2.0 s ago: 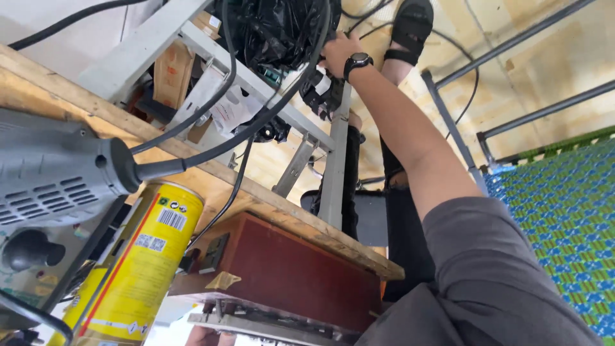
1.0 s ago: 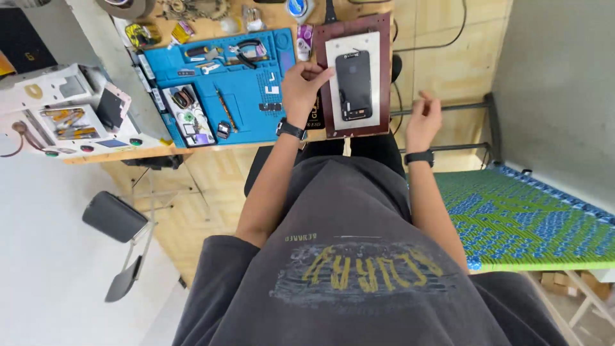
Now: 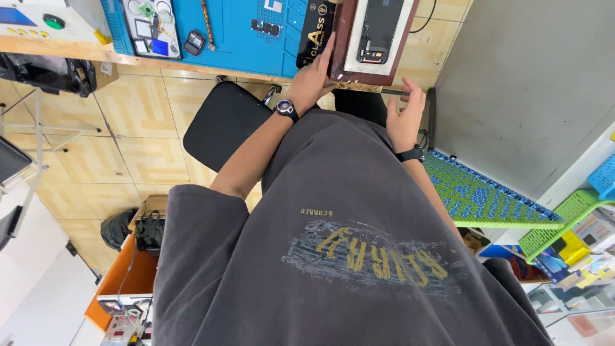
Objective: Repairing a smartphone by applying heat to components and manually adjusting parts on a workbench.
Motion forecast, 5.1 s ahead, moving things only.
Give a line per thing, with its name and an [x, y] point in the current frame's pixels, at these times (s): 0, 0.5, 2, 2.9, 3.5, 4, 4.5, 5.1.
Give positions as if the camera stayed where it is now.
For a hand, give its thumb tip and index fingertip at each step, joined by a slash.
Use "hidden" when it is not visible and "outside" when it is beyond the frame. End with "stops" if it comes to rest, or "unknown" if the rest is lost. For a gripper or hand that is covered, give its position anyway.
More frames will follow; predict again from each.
green and blue woven chair: [476, 197] [476, 197] [491, 193] [460, 162] [433, 135] [416, 172] [406, 179] [422, 89]
black smartphone screen assembly: [379, 27] [379, 27] [382, 2] [386, 6] [372, 24] stops
left hand: [338, 81]/[332, 39] [346, 82]/[337, 40] [400, 11]/outside outside [440, 40]/[420, 39] [390, 188]/[383, 187] [385, 194]/[378, 192] [525, 19]/[508, 5]
right hand: [395, 98]/[402, 80] [390, 87]/[396, 69] [397, 143]/[404, 137] unknown

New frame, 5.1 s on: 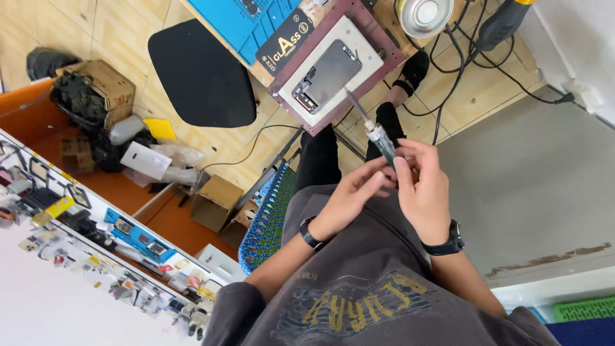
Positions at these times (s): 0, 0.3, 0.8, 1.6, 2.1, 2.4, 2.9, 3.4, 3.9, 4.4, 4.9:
clear-handled soldering iron: [381, 140] [332, 128] [343, 113] [393, 136] [393, 129] [397, 128] [395, 120] [399, 97] [402, 90] stops
left hand: [381, 176]/[394, 155] [346, 151]/[360, 149] [325, 141]/[340, 144] [271, 183]/[274, 190] [365, 38]/[370, 35] [370, 43]/[373, 44] [374, 43]/[374, 42] [373, 26]/[370, 34] stops
right hand: [400, 161]/[403, 142] [351, 160]/[364, 148] [335, 164]/[379, 140] [401, 152]/[400, 141] [393, 139]/[395, 137] [392, 136]/[392, 135] [393, 134]/[393, 128] [403, 111]/[398, 109] [408, 101]/[403, 102] [408, 101]/[404, 100] [407, 99]/[404, 97]

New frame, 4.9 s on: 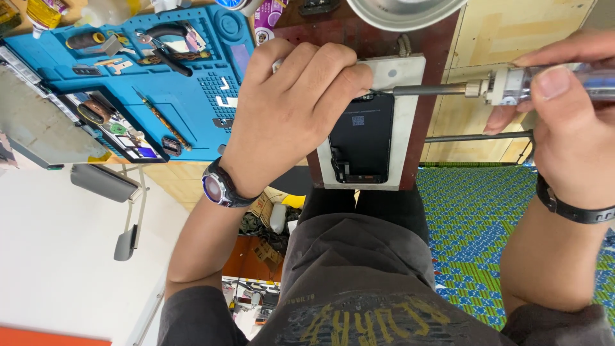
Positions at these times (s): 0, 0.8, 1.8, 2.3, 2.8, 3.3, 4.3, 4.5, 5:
clear-handled soldering iron: [524, 85] [519, 88] [525, 87] [533, 86] [518, 85] [525, 83] [531, 83] [529, 84] [563, 85]
left hand: [352, 61]/[356, 74] [354, 60]/[360, 70] [367, 68]/[360, 71] [366, 71]/[368, 66] [367, 58]/[363, 70] [364, 58]/[365, 68] [355, 65]/[359, 69] [353, 66]/[355, 71] [323, 73]/[335, 82]
right hand: [543, 71]/[528, 58] [535, 73]/[528, 61] [531, 69]/[527, 61] [560, 73]/[542, 59] [533, 65]/[528, 57] [544, 67]/[533, 56] [552, 71]/[538, 58] [546, 69]/[534, 58] [587, 77]/[571, 64]

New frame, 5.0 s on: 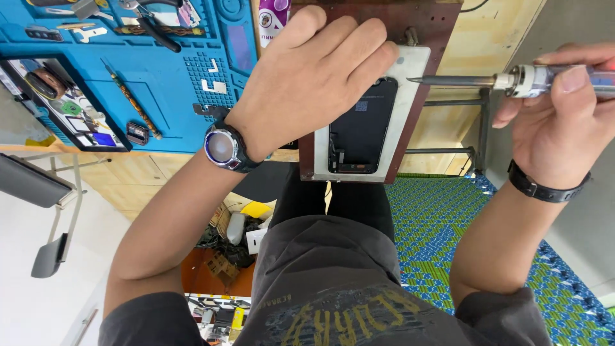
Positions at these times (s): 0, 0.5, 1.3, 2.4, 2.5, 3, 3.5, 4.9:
clear-handled soldering iron: [544, 81] [539, 68] [526, 72] [528, 72] [527, 73] [526, 74] [527, 75] [519, 78]
black smartphone screen assembly: [359, 126] [362, 121] [368, 115] [378, 115] [377, 115] [377, 115] [380, 115] [391, 113]
left hand: [365, 39]/[369, 53] [364, 34]/[374, 48] [385, 34]/[381, 42] [387, 31]/[386, 40] [387, 33]/[384, 42] [385, 32]/[385, 41] [391, 31]/[385, 42] [393, 43]/[393, 57]
right hand: [568, 71]/[546, 66] [541, 77]/[545, 45] [527, 80]/[532, 53] [520, 80]/[520, 54] [520, 80]/[522, 53] [519, 79]/[522, 56] stops

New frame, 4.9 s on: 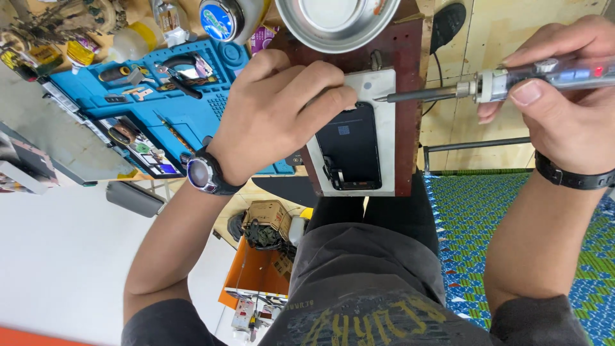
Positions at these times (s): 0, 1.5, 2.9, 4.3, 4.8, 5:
clear-handled soldering iron: [517, 82] [507, 87] [507, 86] [505, 91] stops
black smartphone screen assembly: [349, 146] [353, 144] [361, 140] stops
left hand: [338, 82]/[343, 93] [356, 88]/[343, 85] [365, 99]/[348, 96] stops
right hand: [517, 87]/[524, 56] [490, 92]/[498, 67] [487, 89]/[495, 67] [484, 95]/[489, 72] [486, 95]/[498, 72] [483, 95]/[489, 71]

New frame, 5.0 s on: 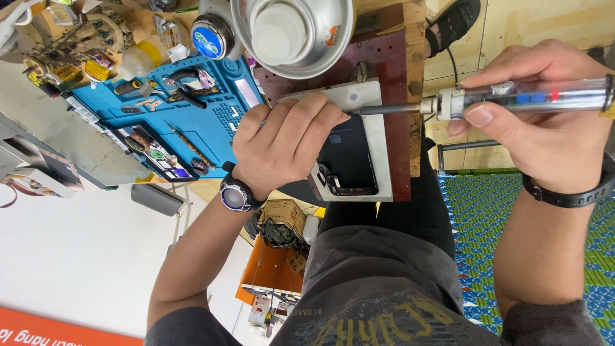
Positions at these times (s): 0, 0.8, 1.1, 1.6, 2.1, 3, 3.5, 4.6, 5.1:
left hand: [346, 113]/[329, 109] [344, 112]/[328, 109] [345, 112]/[329, 109] [340, 110]/[331, 110] [337, 107]/[336, 110] [331, 109]/[335, 107] [334, 110]/[333, 108] stops

